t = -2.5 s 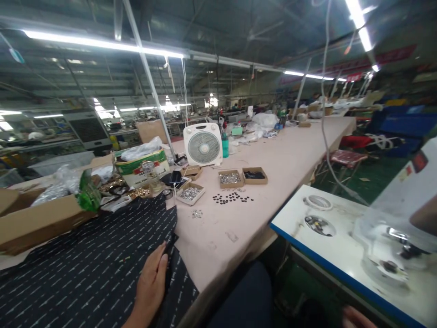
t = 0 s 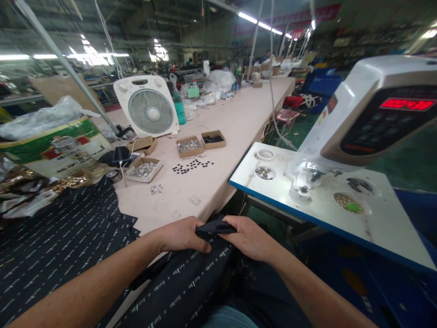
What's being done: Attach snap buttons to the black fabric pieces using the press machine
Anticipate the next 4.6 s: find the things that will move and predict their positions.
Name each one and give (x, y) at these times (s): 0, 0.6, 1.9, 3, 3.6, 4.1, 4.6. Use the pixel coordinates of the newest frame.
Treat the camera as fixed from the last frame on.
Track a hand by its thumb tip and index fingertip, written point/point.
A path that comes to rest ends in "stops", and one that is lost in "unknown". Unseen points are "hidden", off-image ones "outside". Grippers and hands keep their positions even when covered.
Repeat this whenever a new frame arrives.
black patterned fabric piece: (188, 282) (213, 244) hidden (230, 287) (224, 284) (225, 279) (220, 278)
black snap button cap: hidden hidden (195, 174) (232, 260) (229, 263) hidden hidden
left hand: (209, 252)/(209, 249) (222, 240)/(216, 238) unknown
right hand: (219, 231)/(221, 237) (222, 223)/(218, 211) (197, 172)/(197, 175) (235, 265)/(231, 253) (233, 266)/(221, 254) (224, 300)/(221, 250) (235, 270)/(224, 249)

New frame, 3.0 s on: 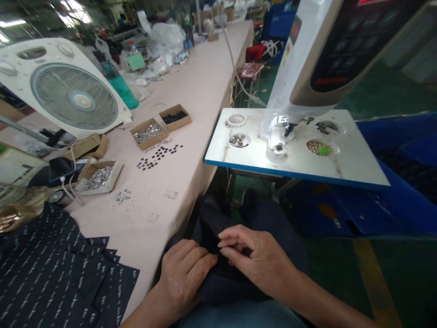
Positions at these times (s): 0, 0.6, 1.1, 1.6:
black patterned fabric piece: (222, 278) (216, 277) (217, 268) (212, 270)
left hand: (210, 268)/(218, 261) (205, 264)/(216, 260) (205, 258)/(213, 257) (220, 267)/(215, 263)
right hand: (224, 251)/(217, 240) (222, 253)/(206, 246) (219, 292)/(206, 242) (225, 256)/(209, 239)

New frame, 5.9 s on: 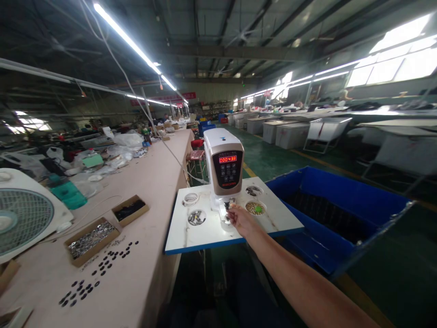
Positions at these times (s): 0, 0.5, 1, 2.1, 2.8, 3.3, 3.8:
black patterned fabric piece: hidden hidden (220, 299) (225, 263) (224, 259) (222, 262) (224, 264)
right hand: (228, 210)/(232, 206) (231, 206)/(232, 207) (231, 319)/(213, 262) (230, 215)/(234, 222) (228, 210)/(230, 216) (229, 209)/(230, 212) (230, 209)/(230, 211)

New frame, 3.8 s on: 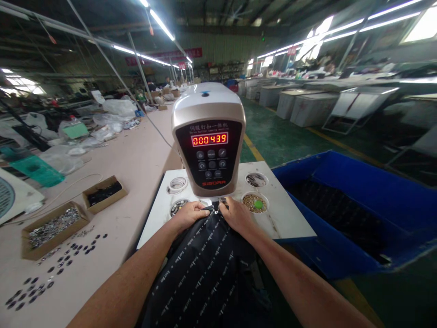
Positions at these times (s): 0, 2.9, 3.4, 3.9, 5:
left hand: (211, 213)/(206, 212) outside outside outside outside
right hand: (221, 203)/(222, 204) outside outside outside outside

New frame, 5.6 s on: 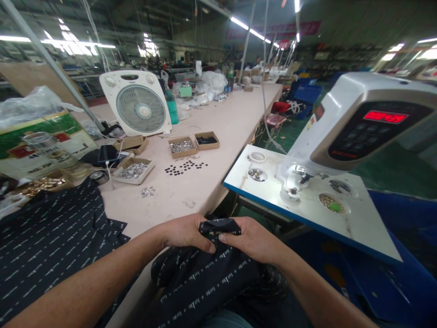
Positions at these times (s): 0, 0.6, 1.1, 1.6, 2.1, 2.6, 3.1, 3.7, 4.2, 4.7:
black patterned fabric piece: (212, 273) (231, 237) (228, 237) (225, 237) (225, 284) (233, 306) (228, 303) (230, 293) (228, 288) (229, 293)
black snap button cap: hidden hidden (187, 167) (191, 174) (227, 254) (235, 271) (234, 274) hidden hidden hidden
right hand: (220, 237)/(212, 233) (198, 187)/(198, 188) (189, 168)/(188, 169) (194, 174)/(193, 176) (230, 255)/(228, 246) (239, 276)/(234, 257) (240, 275)/(229, 257) outside/(228, 261) (236, 280)/(223, 254) (234, 279)/(228, 256)

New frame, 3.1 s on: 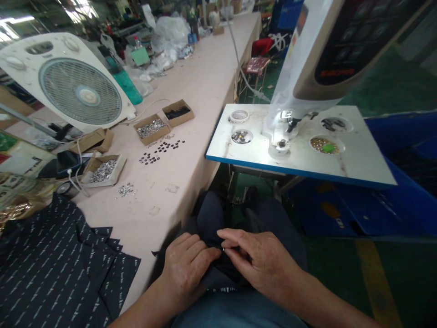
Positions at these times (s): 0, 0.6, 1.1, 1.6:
black patterned fabric piece: (220, 278) (221, 268) (221, 261) (222, 266)
left hand: (214, 262)/(220, 255) (204, 256)/(214, 252) (220, 261)/(212, 260) (224, 260)/(214, 260)
right hand: (230, 247)/(215, 234) (223, 303)/(214, 239) (228, 252)/(212, 231) (225, 252)/(218, 231)

